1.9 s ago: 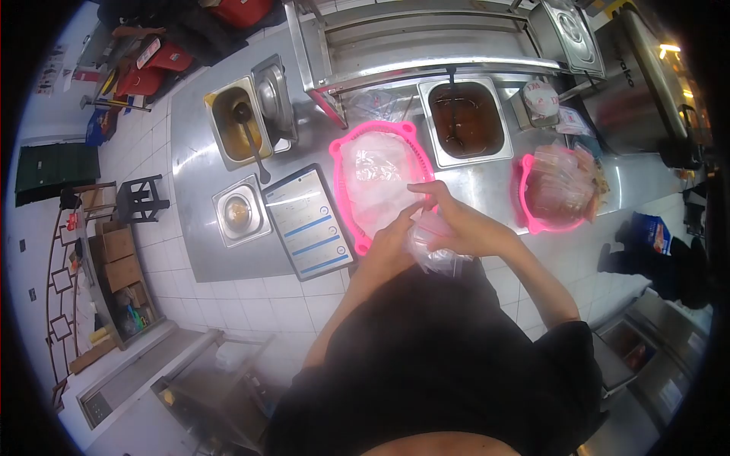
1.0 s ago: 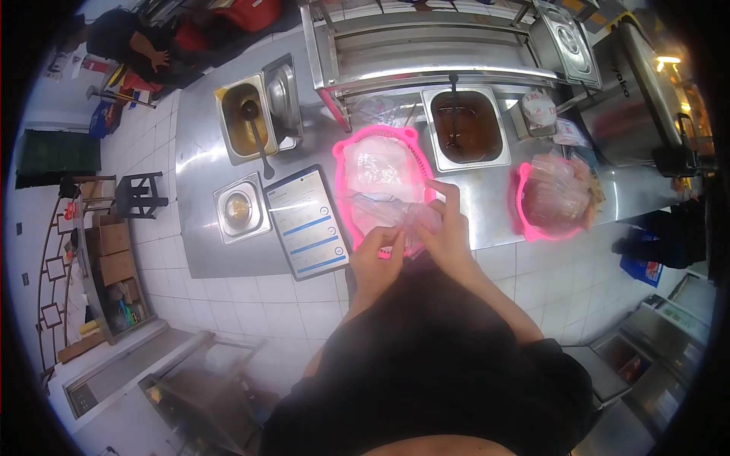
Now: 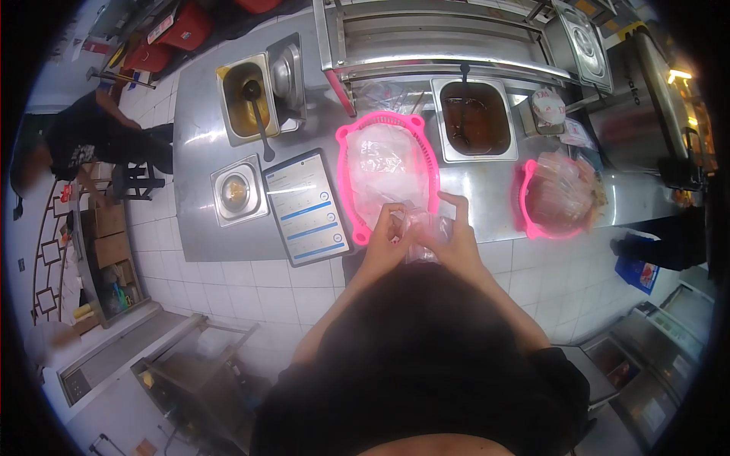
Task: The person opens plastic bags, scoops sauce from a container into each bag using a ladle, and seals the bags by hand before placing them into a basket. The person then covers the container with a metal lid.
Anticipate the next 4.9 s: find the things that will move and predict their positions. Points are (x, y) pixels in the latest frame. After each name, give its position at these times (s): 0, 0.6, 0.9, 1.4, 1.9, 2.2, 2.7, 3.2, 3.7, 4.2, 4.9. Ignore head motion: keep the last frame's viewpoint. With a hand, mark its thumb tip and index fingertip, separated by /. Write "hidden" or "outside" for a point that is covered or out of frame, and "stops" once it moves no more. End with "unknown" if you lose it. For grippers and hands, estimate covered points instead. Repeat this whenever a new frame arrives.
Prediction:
crumpled clear plastic bags: (424, 234) (419, 230) (426, 235) (419, 218) (407, 215) (404, 215) (377, 224) (351, 197) (381, 196) (449, 219) (583, 130)
left hand: (421, 228)/(408, 207) (411, 222)/(401, 205) (412, 227)/(403, 209) (419, 228)/(413, 205) (406, 220)/(398, 198) (392, 223)/(391, 208) (372, 228)/(363, 214) (346, 192)/(341, 194) (374, 186)/(382, 177) (391, 130)/(392, 116) (390, 94)/(388, 92)
right hand: (426, 236)/(443, 190) (423, 232)/(422, 180) (426, 240)/(442, 183) (425, 207)/(437, 167) (407, 221)/(423, 169) (399, 214)/(412, 176) (380, 226)/(372, 180) (391, 155)/(389, 142) (392, 189)/(405, 144) (470, 220)/(479, 184) (591, 153)/(590, 124)

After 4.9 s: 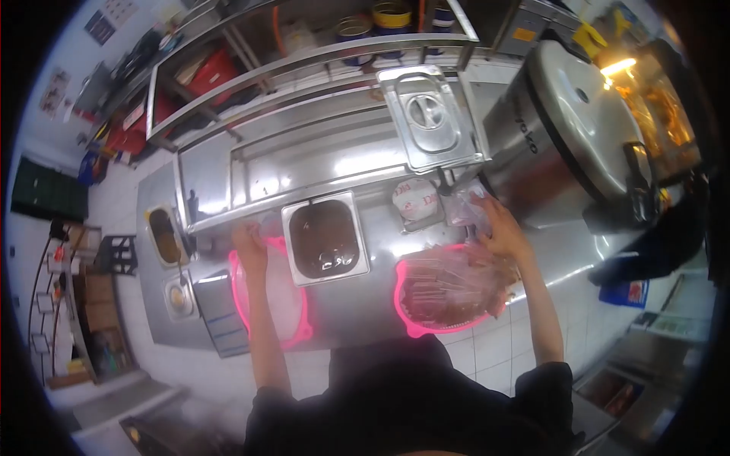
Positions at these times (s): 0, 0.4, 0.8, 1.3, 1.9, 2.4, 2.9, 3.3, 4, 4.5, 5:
pink basket of empty clear bags: (271, 292) (271, 292) (271, 292) (272, 285) (273, 287) (251, 299) (262, 293) stops
steel pan of brown sauce with ladle: (324, 238) (324, 238) (324, 238) (324, 238) (324, 238) (324, 238) (326, 236) (340, 285) (316, 139) (335, 137) (296, 149)
crumpled clear plastic bags: (468, 209) (464, 206) (474, 211) (418, 317) (337, 320) (343, 325) stops
flat pack of plastic bags: (474, 217) (467, 213) (476, 219) (411, 327) (328, 331) (322, 328) stops
loose clear plastic bag: (257, 228) (229, 270) (240, 324) (265, 345) (276, 354) (269, 365) hidden hidden hidden hidden hidden
left hand: (257, 226)/(255, 224) (228, 276)/(228, 275) (220, 321)/(220, 319) (266, 331)/(265, 339) (267, 337)/(249, 334) (256, 350)/(241, 353) (262, 346)/(239, 345) (316, 301)/(309, 283) (266, 147)/(273, 132) (306, 137)/(311, 116) (148, 281)/(150, 274)
right hand: (484, 232)/(477, 199) (475, 230)/(465, 201) (484, 211)/(472, 195) (429, 321)/(436, 296) (331, 316)/(349, 291) (373, 230)/(392, 212) (360, 227)/(380, 193) (375, 295)/(408, 255) (526, 274)/(548, 250) (508, 254)/(524, 237) (351, 279)/(367, 253)

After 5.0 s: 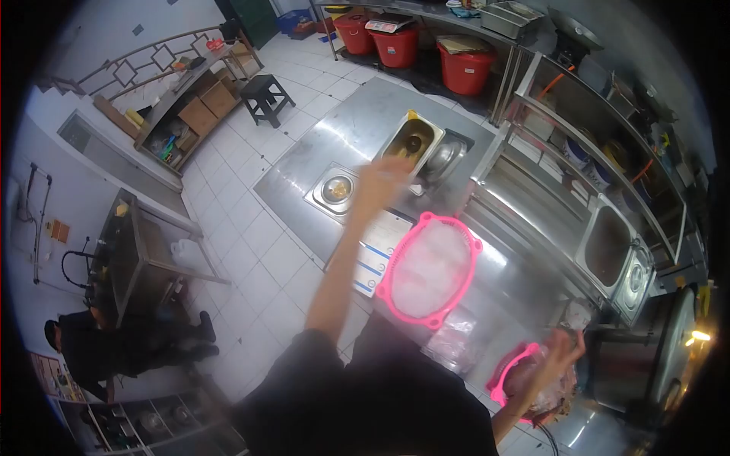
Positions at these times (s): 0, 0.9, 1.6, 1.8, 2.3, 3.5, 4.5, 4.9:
pink basket of filled sauce bags: (532, 382) (532, 382) (533, 386) (533, 387) (501, 397) (501, 271) hidden hidden
square steel lid: (335, 189) (319, 123) (616, 248) (614, 249) (607, 263) stops
left hand: (406, 167)/(408, 165) (294, 157)/(291, 153) (597, 265)/(609, 266) (584, 267)/(602, 268) (519, 344)/(518, 340) (516, 234)/(518, 233) (550, 249)/(554, 238) (455, 263)/(455, 253)
right hand: (559, 332)/(575, 325) (479, 243)/(492, 227) (515, 409)/(524, 426) (510, 411)/(516, 426) (480, 422)/(496, 430) (560, 387)/(566, 387) (570, 326)/(594, 341) (516, 338)/(538, 329)

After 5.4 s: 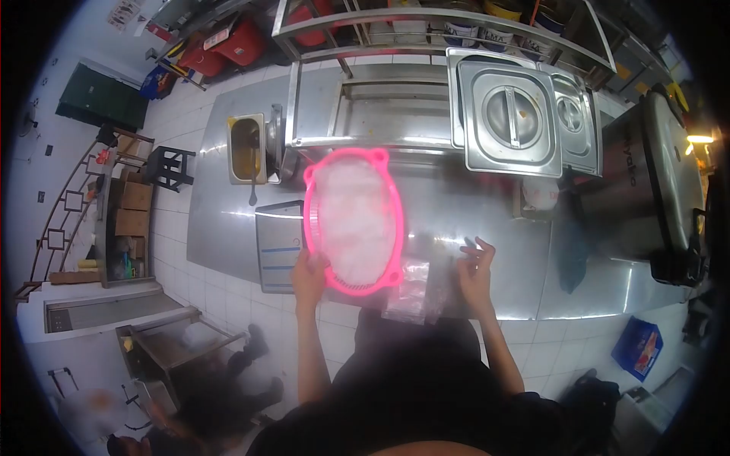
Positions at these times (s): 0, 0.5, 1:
pink basket of empty clear bags: (355, 221) (404, 127) (412, 93)
left hand: (319, 255)/(314, 253) (374, 156)/(366, 147) (385, 103)/(374, 106)
right hand: (460, 258)/(477, 235) (474, 279)/(492, 262) (406, 318)/(395, 288)

